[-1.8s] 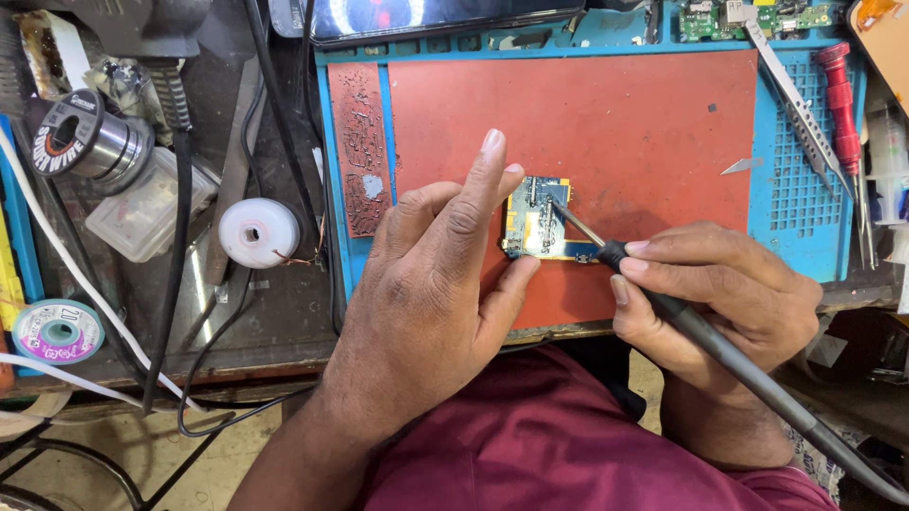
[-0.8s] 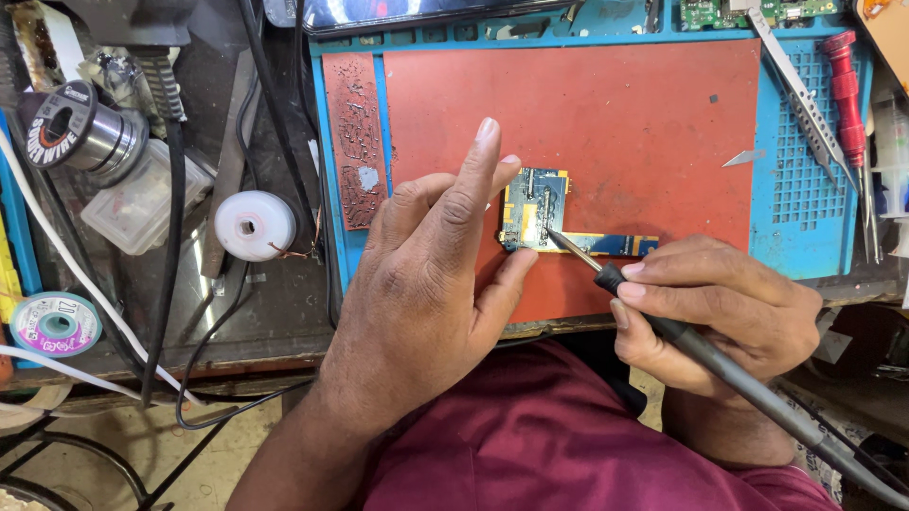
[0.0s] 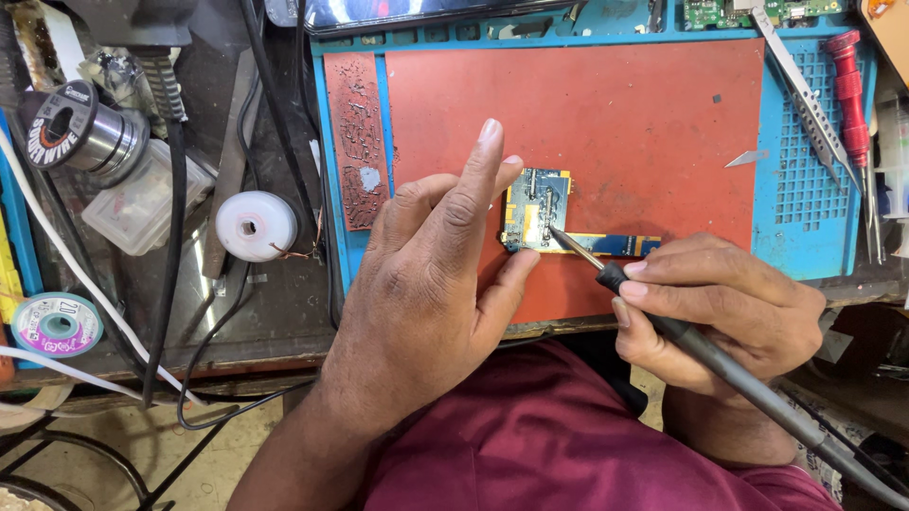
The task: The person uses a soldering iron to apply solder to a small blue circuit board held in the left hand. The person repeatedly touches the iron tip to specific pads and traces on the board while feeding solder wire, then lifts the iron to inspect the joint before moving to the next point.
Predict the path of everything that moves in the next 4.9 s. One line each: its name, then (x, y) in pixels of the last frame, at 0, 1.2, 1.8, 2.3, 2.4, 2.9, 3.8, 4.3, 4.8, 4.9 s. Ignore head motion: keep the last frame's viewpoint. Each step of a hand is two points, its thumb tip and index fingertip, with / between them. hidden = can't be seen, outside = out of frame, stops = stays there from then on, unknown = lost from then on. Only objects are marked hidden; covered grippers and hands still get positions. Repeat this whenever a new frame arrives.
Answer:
black-handled soldering iron: (713, 358) (716, 351) (714, 364) (717, 352) (717, 350) (719, 339) (716, 359) (786, 290) (758, 285) (753, 285)
small blue L-shaped circuit board: (540, 217) (539, 218) (539, 217) (540, 217) (540, 217) (540, 218) (538, 216) (540, 224) (538, 237) (539, 237)
left hand: (535, 253)/(490, 126) (535, 254)/(488, 125) (535, 252)/(488, 123) (535, 254)/(490, 123) (536, 254)/(490, 125) (536, 255)/(491, 124) (537, 253)/(490, 126) (527, 257)/(500, 128) (511, 253)/(524, 138) (515, 253)/(526, 142)
right hand: (612, 298)/(637, 277) (612, 289)/(638, 263) (609, 306)/(635, 285) (613, 293)/(640, 267) (614, 286)/(639, 261) (612, 273)/(642, 250) (618, 304)/(644, 281) (730, 284)/(728, 242) (646, 253)/(663, 224) (643, 254)/(657, 222)

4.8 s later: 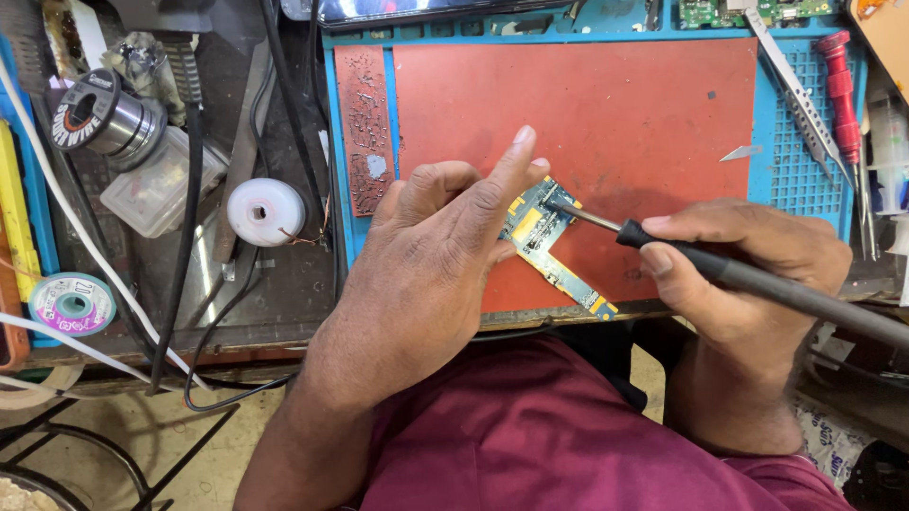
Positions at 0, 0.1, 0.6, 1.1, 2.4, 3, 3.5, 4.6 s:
black-handled soldering iron: (753, 278) (748, 278) (742, 276) (740, 274) (733, 273) (735, 270) (733, 299) (732, 284)
right hand: (644, 247)/(661, 219) (640, 247)/(654, 217) (634, 246)/(650, 218) (636, 245)/(647, 215) (634, 236)/(648, 208) (634, 233)/(647, 207) (648, 255)/(647, 238) (662, 242)/(659, 235)

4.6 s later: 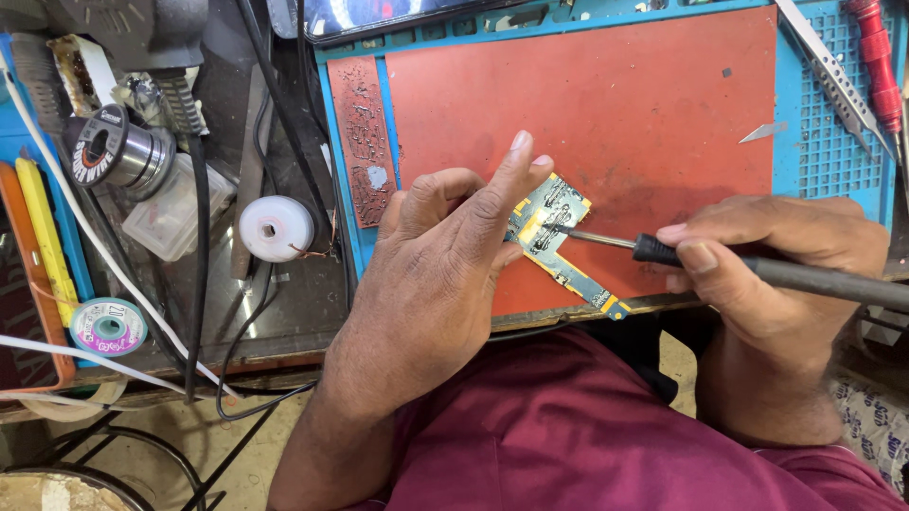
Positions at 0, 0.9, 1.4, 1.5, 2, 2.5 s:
black-handled soldering iron: (760, 271) (753, 279) (758, 250) (770, 249) (799, 238) (764, 254)
left hand: (517, 248)/(526, 140) (518, 247)/(525, 140) (518, 248)/(528, 140) (516, 246)/(530, 137) (645, 364)/(573, 238) (596, 333)/(499, 204)
right hand: (681, 231)/(679, 222) (673, 245)/(671, 232) (688, 216)/(685, 211) (702, 219)/(702, 207) (737, 206)/(750, 194) (664, 227)/(686, 189)

